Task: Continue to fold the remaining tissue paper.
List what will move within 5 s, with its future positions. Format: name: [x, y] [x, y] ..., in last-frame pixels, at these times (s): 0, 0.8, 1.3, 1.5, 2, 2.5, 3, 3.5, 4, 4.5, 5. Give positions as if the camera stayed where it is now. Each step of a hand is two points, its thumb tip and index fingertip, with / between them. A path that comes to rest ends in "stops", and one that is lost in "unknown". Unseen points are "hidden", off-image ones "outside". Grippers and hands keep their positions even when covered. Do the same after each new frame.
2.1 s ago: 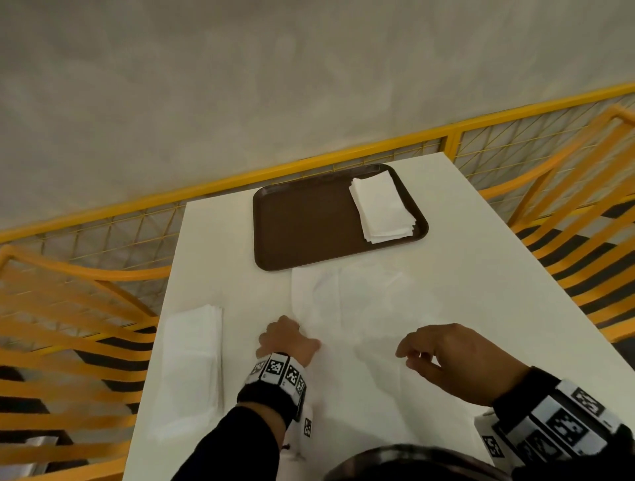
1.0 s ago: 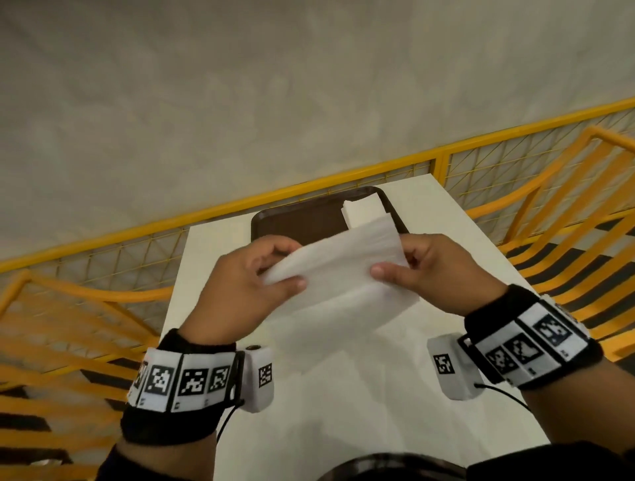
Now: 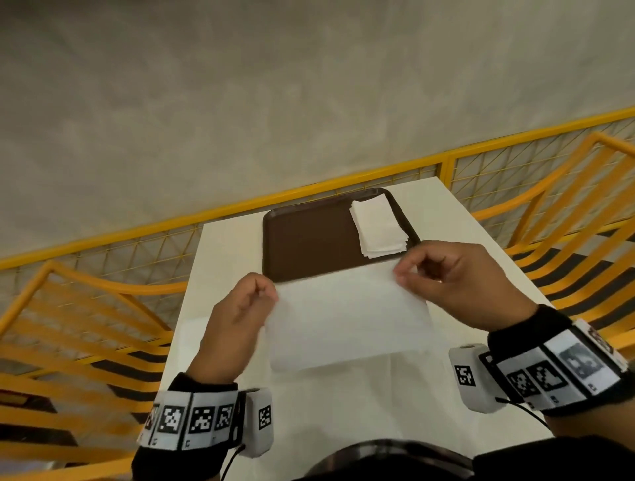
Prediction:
white tissue sheet: [349, 315] [186, 362] [190, 349] [204, 355] [204, 355] [204, 355] [204, 355] [204, 355] [204, 355] [204, 355] hidden
white tissue sheet: hidden hidden hidden [351, 376] [368, 375] [371, 340] [356, 280] [375, 292] [372, 321] [320, 339] [196, 361]
left hand: [277, 297]/[281, 296] [180, 361]/[179, 368] [197, 354]/[169, 360] [284, 370]/[264, 370] [333, 391]/[317, 385] [324, 329]/[326, 327] [309, 303]/[262, 265] [322, 322]/[314, 294] [285, 314]/[287, 310] [324, 356]/[317, 314] [186, 361]/[183, 369]
right hand: [398, 277]/[396, 278] [352, 347]/[339, 343] [386, 350]/[374, 346] [390, 370]/[382, 359] [427, 449]/[404, 400] [388, 351]/[394, 284] [384, 264]/[384, 263] [414, 249]/[402, 237] [432, 256]/[418, 272] [358, 327]/[345, 334] [361, 357]/[345, 352]

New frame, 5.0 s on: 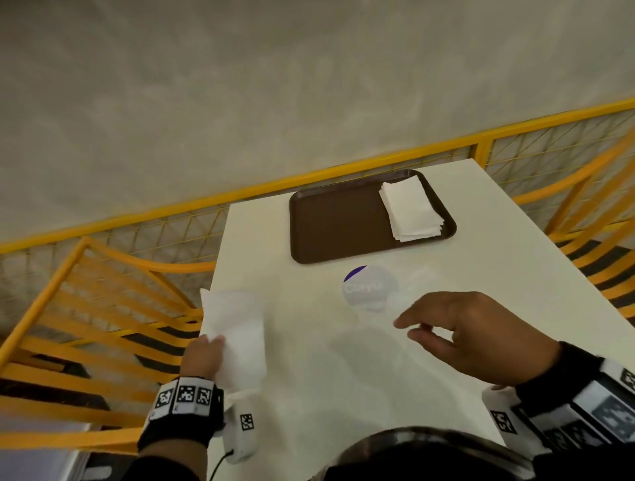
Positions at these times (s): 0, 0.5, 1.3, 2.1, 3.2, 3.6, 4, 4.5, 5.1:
white tissue sheet: [236, 335] [237, 324] [254, 345] [254, 345] [254, 345] [254, 345] hidden hidden hidden
white tissue sheet: hidden [396, 360] [399, 363] [430, 322] [427, 328] [410, 335] [275, 342] [235, 330] [261, 321]
left hand: [220, 336]/[217, 344] [239, 338]/[206, 331] [364, 415]/[342, 354] [361, 321]/[355, 311] [309, 303]/[329, 305] [362, 339]/[349, 293] [250, 317]/[252, 328] [213, 329]/[213, 329] [362, 397]/[382, 383]
right hand: [409, 338]/[392, 333] [432, 350]/[421, 333] [410, 319]/[414, 322] [451, 258]/[451, 256] [472, 261]/[469, 269] [417, 307]/[406, 312] [398, 326]/[381, 323] [421, 329]/[406, 322] [476, 312]/[505, 294]

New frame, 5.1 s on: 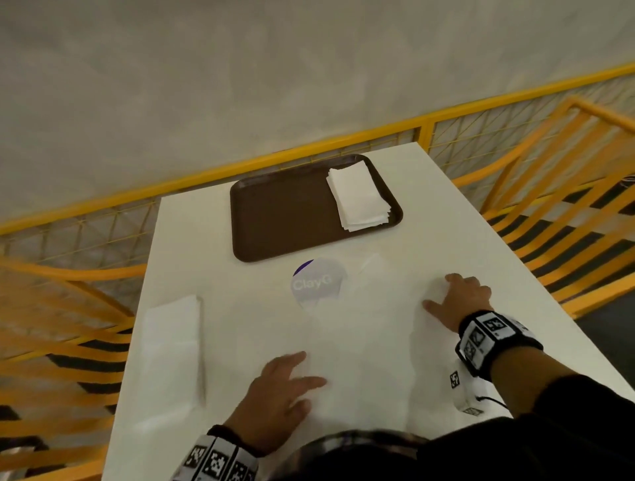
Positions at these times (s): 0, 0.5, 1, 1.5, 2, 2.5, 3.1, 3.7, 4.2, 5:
white tissue sheet: [377, 342] [396, 325] [438, 239] [406, 270] [391, 275] [329, 306] [336, 312] [308, 299] [331, 295] [310, 344]
left hand: [313, 407]/[333, 388] [309, 426]/[329, 395] [351, 370]/[350, 360] [331, 287]/[314, 268] [335, 293]/[329, 269] [275, 283]/[254, 236] [240, 288]/[239, 283] [212, 247]/[207, 239] [238, 306]/[218, 254] [304, 350]/[302, 305]
right hand: [423, 300]/[449, 279] [442, 283]/[451, 284] [427, 202]/[426, 180] [416, 258]/[415, 213] [423, 242]/[411, 193] [395, 306]/[398, 304] [385, 276]/[405, 294] [402, 271]/[375, 264] [390, 260]/[371, 242] [338, 320]/[327, 329]

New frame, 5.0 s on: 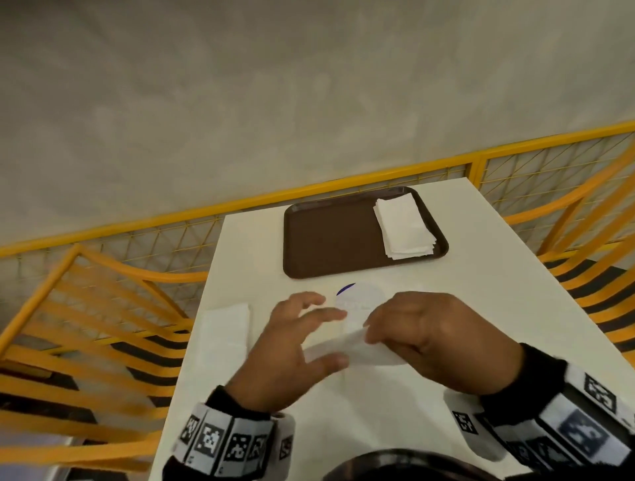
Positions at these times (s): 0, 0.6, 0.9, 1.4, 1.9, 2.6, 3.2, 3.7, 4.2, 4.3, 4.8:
white tissue sheet: [355, 345] [218, 350] [219, 349] [218, 344] stops
white tissue sheet: hidden [376, 356] [376, 356] [376, 356] [383, 356] [386, 260] [372, 290] [353, 320] [330, 324] [330, 325] [317, 353]
left hand: [345, 358]/[346, 319] [197, 336]/[192, 349] [210, 341]/[186, 351] [339, 383]/[327, 386] [346, 402]/[338, 398] [347, 309]/[334, 287] [359, 313]/[367, 274] [336, 318]/[328, 292] [300, 299]/[314, 313] [302, 295]/[312, 324] [302, 308]/[295, 333]
right hand: [379, 334]/[368, 341] [402, 349]/[390, 346] [411, 354]/[399, 340] [397, 330]/[392, 302] [409, 339]/[396, 311] [416, 234]/[421, 236] [360, 292]/[361, 312] [357, 302]/[345, 284] [348, 307]/[351, 254] [348, 298]/[360, 243] [355, 323]/[341, 288]

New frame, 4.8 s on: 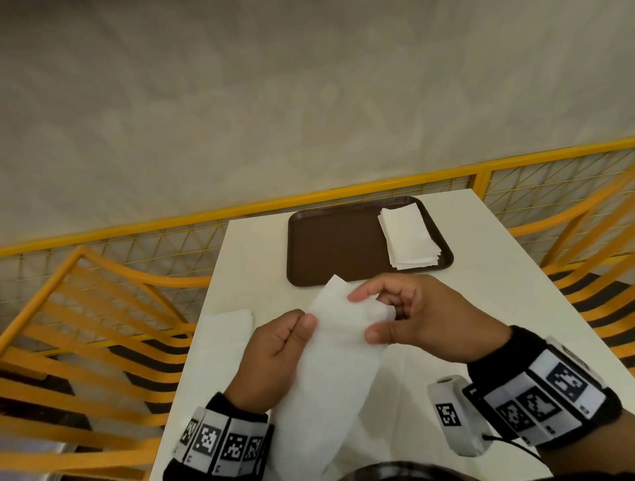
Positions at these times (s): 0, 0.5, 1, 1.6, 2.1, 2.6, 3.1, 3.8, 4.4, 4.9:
white tissue sheet: [329, 369] [322, 367] [313, 370] [312, 370] [308, 375] [221, 361] [224, 359] [225, 343] stops
white tissue sheet: hidden hidden hidden hidden hidden hidden [391, 336] [405, 319] [429, 286] [383, 292]
left hand: [311, 320]/[302, 344] [302, 319]/[289, 343] [292, 321]/[292, 346] [289, 324]/[294, 346] [296, 369]/[285, 353] [191, 361]/[204, 355] [215, 368]/[218, 356] [326, 362]/[314, 330] [356, 315]/[331, 276] [354, 290]/[329, 246]
right hand: [364, 337]/[351, 300] [369, 344]/[376, 332] [366, 319]/[351, 305] [344, 338]/[369, 343] [359, 330]/[364, 329] [393, 344]/[387, 345] [424, 338]/[438, 314] [424, 322]/[427, 316] [439, 267]/[440, 248] [416, 276]/[401, 264]

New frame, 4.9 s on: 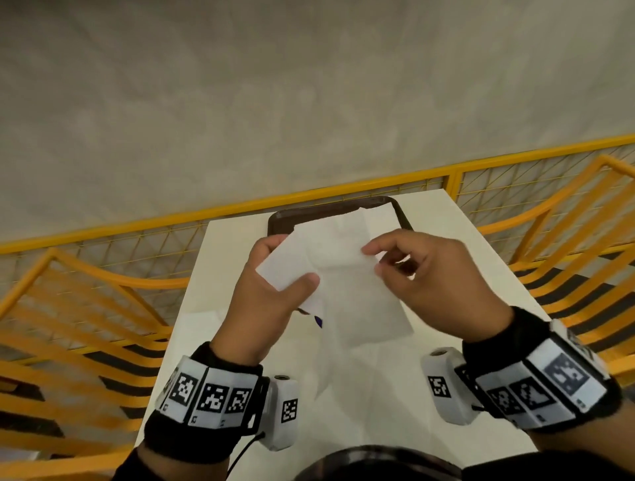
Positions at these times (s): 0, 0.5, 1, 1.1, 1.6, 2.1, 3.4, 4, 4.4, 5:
white tissue sheet: [342, 278] [315, 265] [330, 290] [328, 290] [266, 325] [196, 356] [213, 357] [213, 357] [213, 357] hidden
white tissue sheet: hidden hidden hidden hidden hidden [350, 375] [379, 320] [366, 330] [378, 304] [338, 308]
left hand: [318, 278]/[296, 238] [313, 275]/[290, 222] [300, 280]/[312, 283] [293, 281]/[311, 290] [239, 308]/[256, 320] [156, 349]/[163, 349] [331, 400]/[297, 344] [325, 301]/[322, 278] [305, 310]/[328, 345] [280, 308]/[285, 272]
right hand: [377, 265]/[362, 253] [320, 313]/[324, 276] [349, 266]/[357, 253] [347, 269]/[356, 258] [346, 279]/[349, 271] [370, 333]/[369, 326] [399, 283]/[400, 288] [394, 273]/[390, 270] [413, 260]/[404, 250] [401, 281]/[380, 274]

